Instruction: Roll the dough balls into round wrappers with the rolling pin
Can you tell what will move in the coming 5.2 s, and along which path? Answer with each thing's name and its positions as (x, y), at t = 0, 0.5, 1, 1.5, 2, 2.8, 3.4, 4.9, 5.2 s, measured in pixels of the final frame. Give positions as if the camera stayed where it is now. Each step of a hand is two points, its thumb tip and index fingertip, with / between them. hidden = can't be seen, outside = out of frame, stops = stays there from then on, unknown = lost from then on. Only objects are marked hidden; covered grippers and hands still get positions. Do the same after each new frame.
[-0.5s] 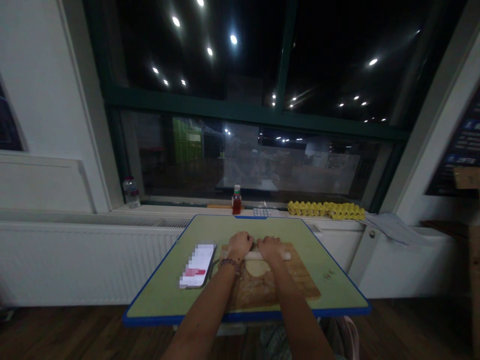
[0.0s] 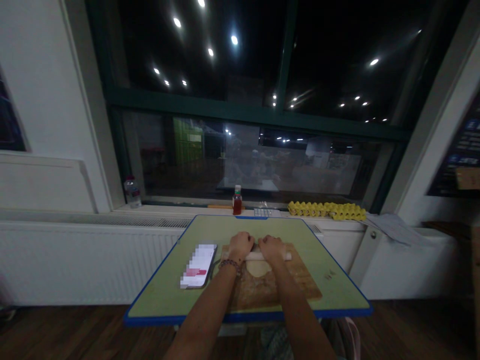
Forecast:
wooden rolling pin: (263, 256) (262, 256) (262, 257) (263, 262) (263, 260) (261, 254) (260, 254) (262, 265) (262, 266)
left hand: (251, 238)/(249, 242) (250, 237)/(249, 239) (254, 242)/(250, 242) (258, 252)/(259, 252) (258, 249)/(258, 240) (248, 234)/(245, 233) (249, 235)/(244, 237) (254, 254)/(257, 243) (255, 257)/(259, 246)
right hand: (262, 239)/(264, 243) (264, 242)/(262, 242) (269, 247)/(265, 247) (271, 254)/(268, 248) (271, 254)/(268, 249) (271, 246)/(271, 246) unknown

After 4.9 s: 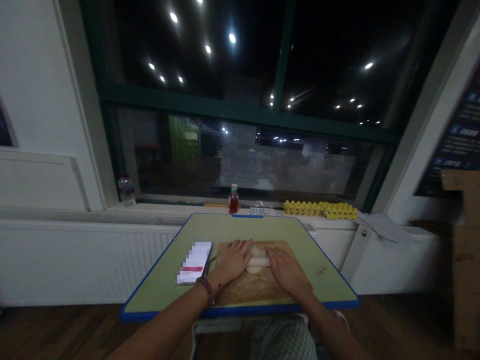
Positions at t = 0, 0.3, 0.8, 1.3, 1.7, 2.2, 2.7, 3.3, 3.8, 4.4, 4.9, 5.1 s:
wooden rolling pin: (257, 262) (256, 263) (256, 254) (257, 258) (255, 263) (253, 268) (252, 270) (253, 272) (255, 259) (281, 241) stops
left hand: (249, 251)/(252, 241) (250, 255)/(254, 244) (246, 241)/(243, 228) (249, 248)/(250, 240) (250, 259)/(251, 249) (251, 268)/(251, 257) (250, 276)/(253, 262) (251, 282)/(255, 264) (237, 269)/(243, 248) (257, 273)/(257, 263) (259, 270)/(253, 250) (261, 272)/(254, 251)
right hand: (271, 255)/(266, 249) (272, 257)/(266, 251) (268, 245)/(266, 239) unknown

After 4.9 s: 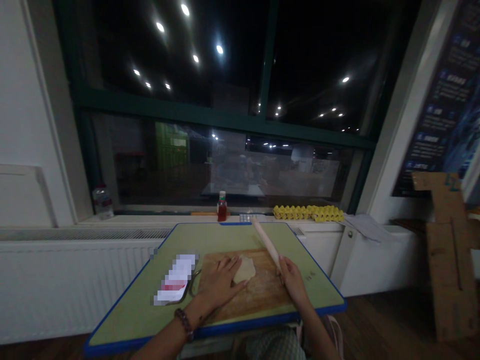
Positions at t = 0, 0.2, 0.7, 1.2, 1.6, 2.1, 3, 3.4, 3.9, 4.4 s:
wooden rolling pin: (271, 248) (270, 249) (270, 247) (271, 248) (270, 248) (261, 256) (248, 280) (252, 272) (250, 265) (252, 271)
flat round dough wrapper: (243, 270) (243, 271) (243, 270) (242, 263) (234, 263) (240, 281) stops
left hand: (247, 282)/(241, 261) (250, 284)/(243, 262) (247, 282)/(241, 265) (233, 271)/(237, 274) (224, 265)/(227, 265) (229, 289)/(229, 273) (235, 261)/(236, 254) (235, 256)/(235, 249) (235, 247)/(232, 245) (239, 261)/(240, 252)
right hand: (280, 258)/(277, 270) (280, 258)/(277, 270) (280, 258)/(277, 269) (281, 258)/(278, 271) (282, 258)/(278, 271) (273, 264)/(270, 267) (264, 270)/(261, 267) (251, 258)/(251, 257) (252, 245)/(255, 246) (252, 259)/(251, 257)

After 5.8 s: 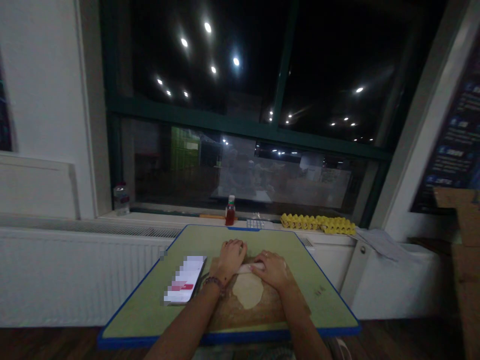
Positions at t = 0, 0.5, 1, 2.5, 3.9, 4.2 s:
wooden rolling pin: (259, 267) (264, 263) (264, 263) (264, 263) (269, 262) (264, 264)
flat round dough wrapper: (247, 289) (247, 289) (248, 290) hidden (250, 274) (253, 277)
left hand: (244, 246)/(244, 249) (242, 270)/(251, 267) (244, 275)/(250, 274) unknown
right hand: (252, 265)/(255, 263) (266, 255)/(266, 257) (266, 254)/(266, 257) (267, 256)/(267, 259) (273, 255)/(272, 258) (269, 256)/(268, 258)

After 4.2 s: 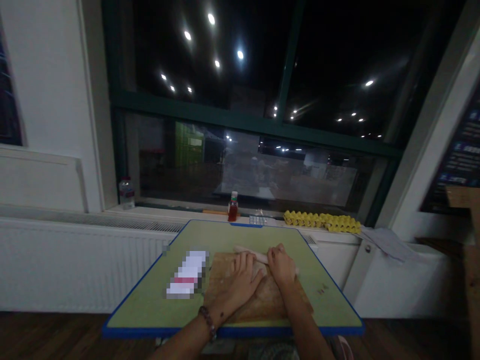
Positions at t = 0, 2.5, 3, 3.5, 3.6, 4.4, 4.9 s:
wooden rolling pin: (266, 260) (259, 265) (258, 265) stops
left hand: (260, 269)/(255, 259) (243, 247)/(239, 251) stops
right hand: (271, 252)/(270, 254) (255, 251)/(260, 254) unknown

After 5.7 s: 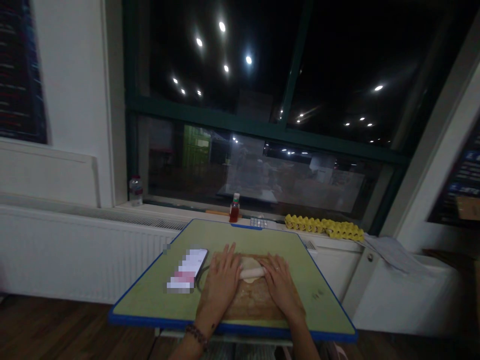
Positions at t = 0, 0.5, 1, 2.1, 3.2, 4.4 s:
left hand: (240, 267)/(241, 255) (241, 275)/(242, 262) (241, 283)/(241, 267) (242, 270)/(239, 260) (241, 255)/(237, 246) (239, 254)/(241, 249)
right hand: (267, 271)/(260, 260) (266, 279)/(264, 264) (267, 286)/(265, 270) (263, 268)/(263, 260) (258, 253)/(260, 249) (249, 263)/(247, 253)

